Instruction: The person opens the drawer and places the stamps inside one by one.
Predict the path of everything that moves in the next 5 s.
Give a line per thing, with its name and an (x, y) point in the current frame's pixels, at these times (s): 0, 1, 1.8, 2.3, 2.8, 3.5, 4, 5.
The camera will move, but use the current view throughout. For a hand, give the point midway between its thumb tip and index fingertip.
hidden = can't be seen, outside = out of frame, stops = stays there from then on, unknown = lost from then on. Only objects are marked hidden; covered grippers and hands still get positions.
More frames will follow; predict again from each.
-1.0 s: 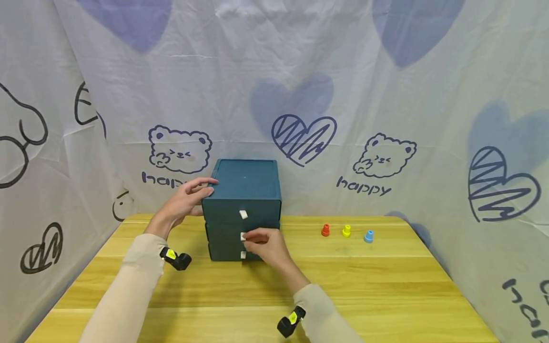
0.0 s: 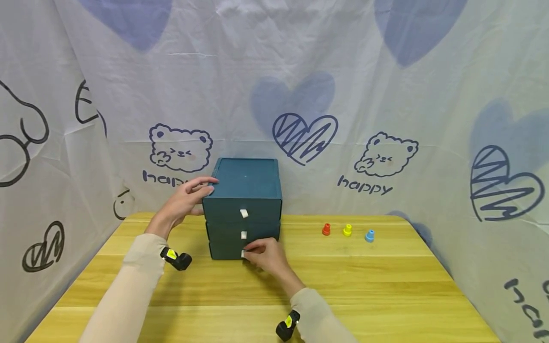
teal plastic drawer with white pull tab: (239, 251) (239, 252) (237, 264) (237, 267) (238, 268) (238, 270) (237, 273) (236, 281)
right hand: (244, 248) (241, 253) (241, 264) (241, 267) (241, 269) (241, 270) (241, 273) (240, 282)

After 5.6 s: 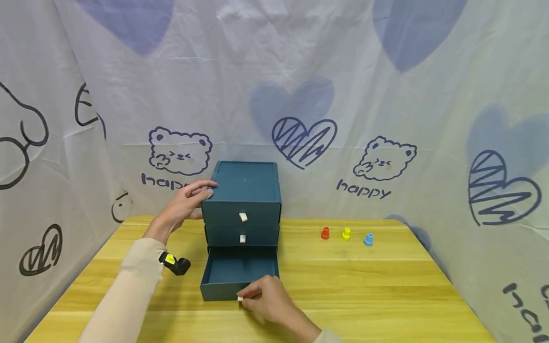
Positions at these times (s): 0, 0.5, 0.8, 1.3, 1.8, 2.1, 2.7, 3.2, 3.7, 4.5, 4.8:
right hand: (240, 293) (246, 291) (256, 274) (264, 264) (269, 263) (270, 263) (285, 250) (291, 234) (307, 230) (322, 222) (322, 223)

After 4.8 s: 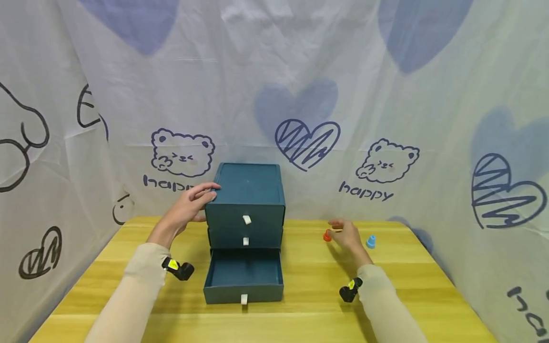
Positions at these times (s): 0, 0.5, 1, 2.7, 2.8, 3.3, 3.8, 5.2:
small red stamp: (327, 236) (328, 236) (327, 237) (313, 241) (312, 242) (309, 243) (304, 246) (270, 255)
right hand: (324, 225) (323, 226) (322, 231) (309, 235) (308, 235) (304, 236) (300, 239) (267, 249)

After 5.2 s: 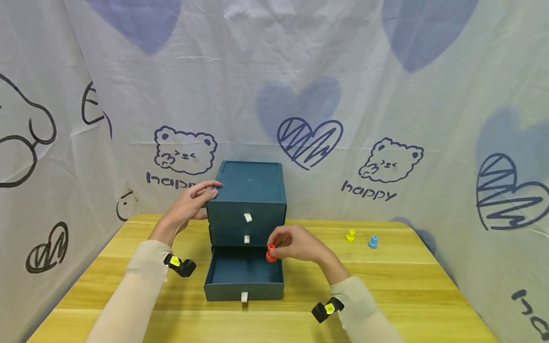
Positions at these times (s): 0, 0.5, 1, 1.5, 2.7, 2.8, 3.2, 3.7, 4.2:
small red stamp: (271, 253) (254, 261) (245, 263) (236, 265) (233, 280) stops
right hand: (268, 247) (252, 254) (241, 257) (234, 259) (233, 262) (234, 260) (245, 252) (272, 243) (306, 229)

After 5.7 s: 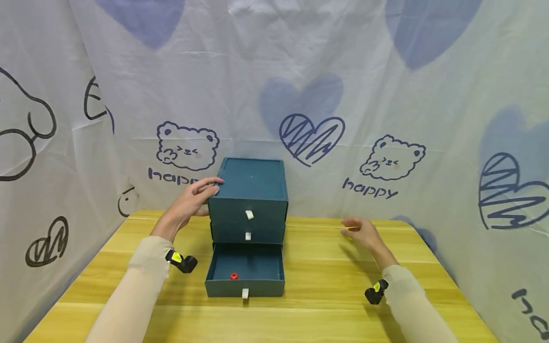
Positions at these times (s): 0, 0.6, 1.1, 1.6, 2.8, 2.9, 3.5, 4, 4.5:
small yellow stamp: (352, 232) (352, 232) (352, 232) (347, 238) (327, 230) (325, 230) (315, 236) (306, 240) (295, 241)
right hand: (337, 224) (341, 221) (342, 227) (340, 232) (318, 225) (316, 225) (307, 231) (299, 235) (289, 235)

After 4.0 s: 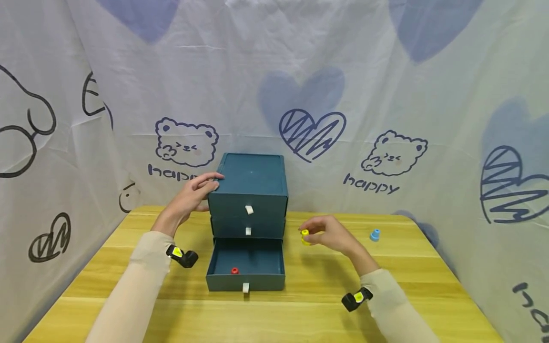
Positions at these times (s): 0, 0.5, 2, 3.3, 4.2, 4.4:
small yellow stamp: (305, 237) (294, 238) (257, 250) (247, 257) (236, 267) (236, 267)
right hand: (299, 231) (289, 232) (253, 244) (243, 251) (260, 241) (267, 239)

